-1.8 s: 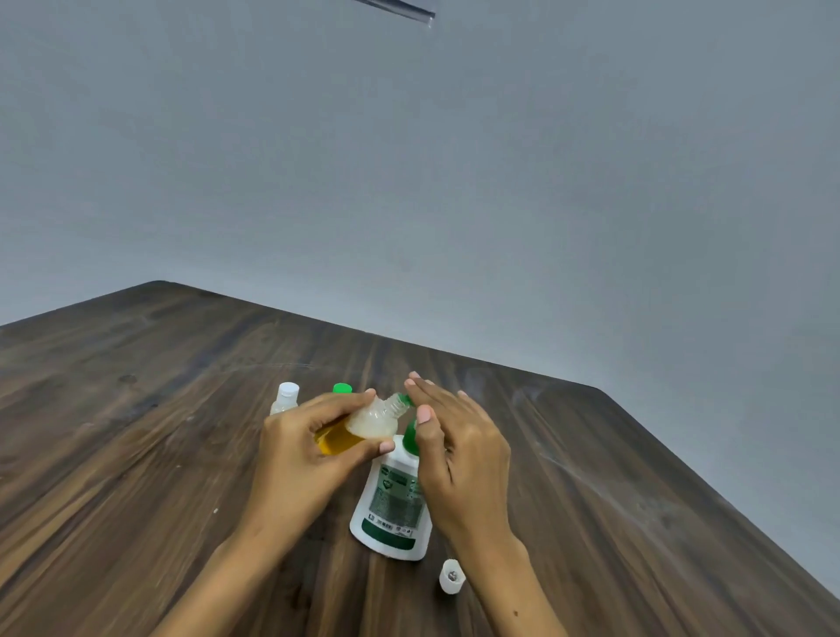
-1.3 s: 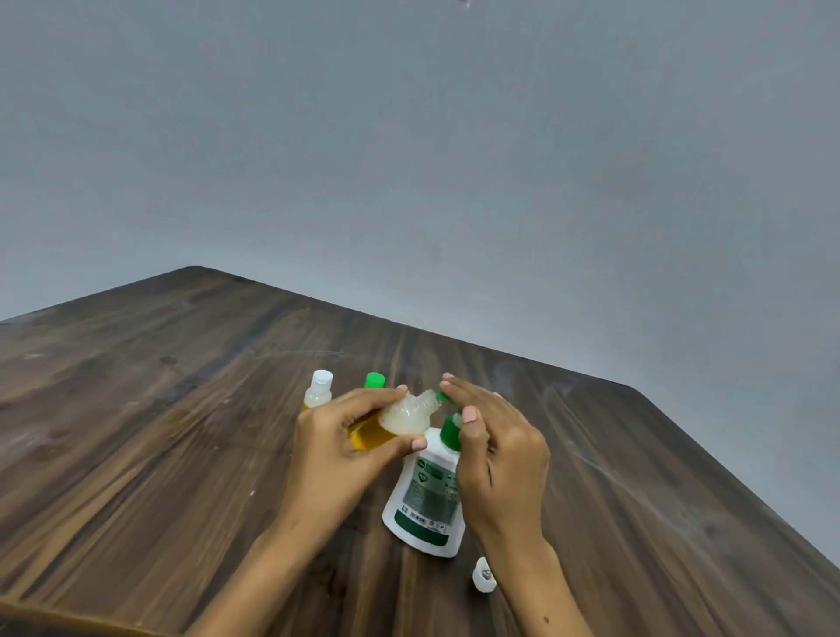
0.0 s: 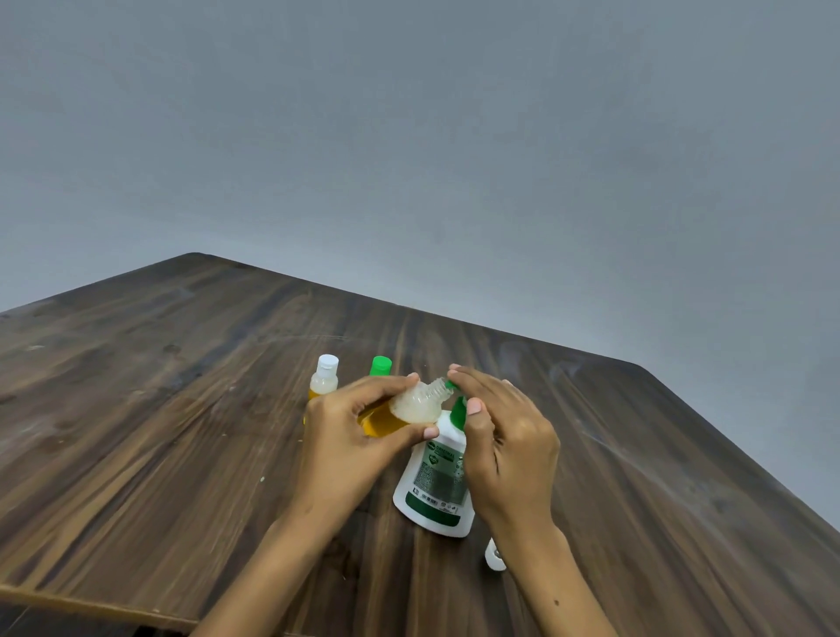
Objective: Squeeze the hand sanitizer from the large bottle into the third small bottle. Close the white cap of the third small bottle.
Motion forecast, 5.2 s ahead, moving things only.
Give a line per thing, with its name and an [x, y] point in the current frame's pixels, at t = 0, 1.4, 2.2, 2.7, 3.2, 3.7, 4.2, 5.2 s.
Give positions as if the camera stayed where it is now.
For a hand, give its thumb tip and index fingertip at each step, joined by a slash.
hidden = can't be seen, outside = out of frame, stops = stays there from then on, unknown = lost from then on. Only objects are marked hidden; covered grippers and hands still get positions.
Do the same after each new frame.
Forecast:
small clear bottle of amber liquid: [406, 408] [405, 405] [405, 407] [408, 408] [406, 405] [328, 494] [345, 530] [342, 520]
small white bottle cap: [495, 556] [495, 556] [495, 556] [495, 556] [495, 556] [495, 556] [496, 550] [368, 450]
left hand: [433, 429]/[417, 376] [438, 425]/[420, 376] [439, 426]/[421, 376] [440, 428]/[421, 379] [434, 422]/[414, 371] [349, 512]/[329, 441] [367, 554]/[352, 483] [363, 538]/[334, 486]
right hand: [484, 392]/[451, 371] [480, 385]/[450, 366] [479, 392]/[451, 370] [482, 383]/[451, 366] [484, 379]/[463, 340] [527, 566]/[518, 512] [483, 594]/[487, 543] [360, 464]/[375, 431]

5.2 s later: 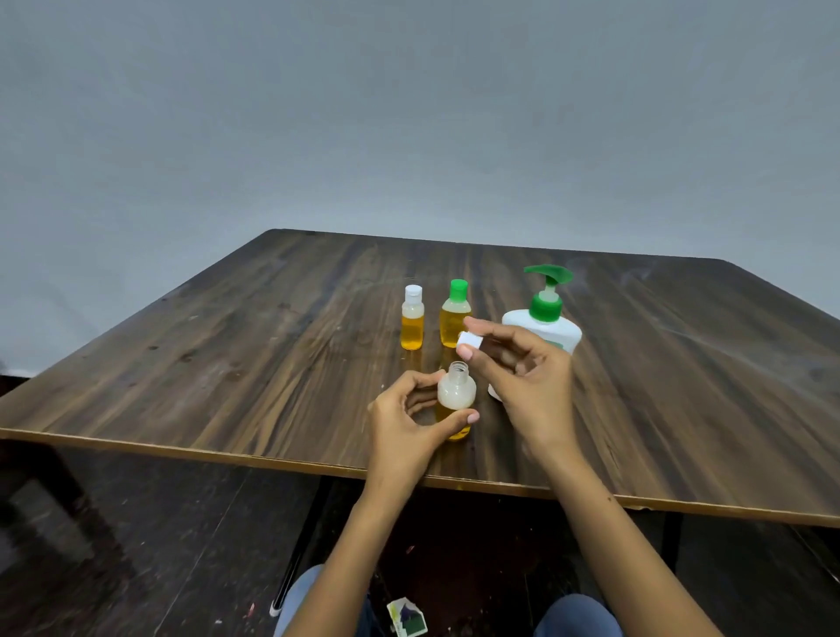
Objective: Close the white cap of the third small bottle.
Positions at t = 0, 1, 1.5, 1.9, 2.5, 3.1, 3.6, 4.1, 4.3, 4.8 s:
small clear bottle of amber liquid: [455, 402] [456, 402] [457, 405] [457, 404] [458, 403] [464, 403] [465, 403] [409, 375] [369, 339] [368, 318]
small white bottle cap: [469, 343] [460, 364] [459, 370] [460, 372] [461, 368] [467, 368] [466, 372] [409, 343] [368, 309] [367, 291]
left hand: [474, 412]/[444, 379] [477, 413]/[452, 381] [478, 414]/[450, 383] [478, 413]/[451, 383] [477, 411]/[450, 384] [482, 404]/[466, 365] [486, 404]/[465, 371] [442, 373]/[401, 355] [401, 331]/[357, 323] [397, 309]/[355, 303]
right hand: [465, 353]/[472, 328] [458, 371]/[461, 342] [461, 374]/[448, 350] [466, 377]/[448, 354] [457, 371]/[452, 348] [447, 371]/[457, 362] [465, 376]/[456, 358] [476, 371]/[475, 347] [468, 364]/[462, 347] [457, 372]/[452, 355]

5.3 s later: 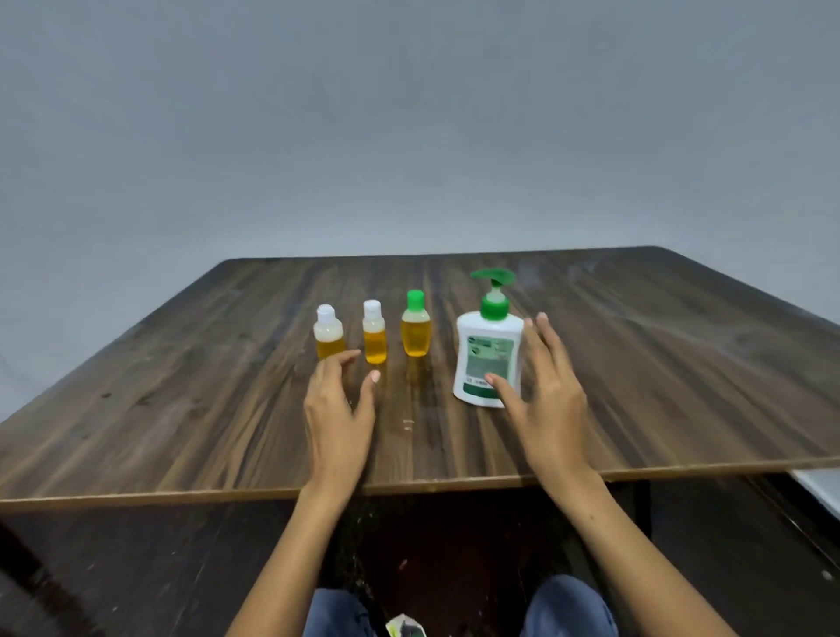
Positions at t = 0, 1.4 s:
large white sanitizer bottle with green pump: [488, 353] [470, 314]
left hand: [372, 377]/[359, 356] [383, 383]/[383, 366]
right hand: [495, 377]/[530, 324] [446, 323]/[501, 276]

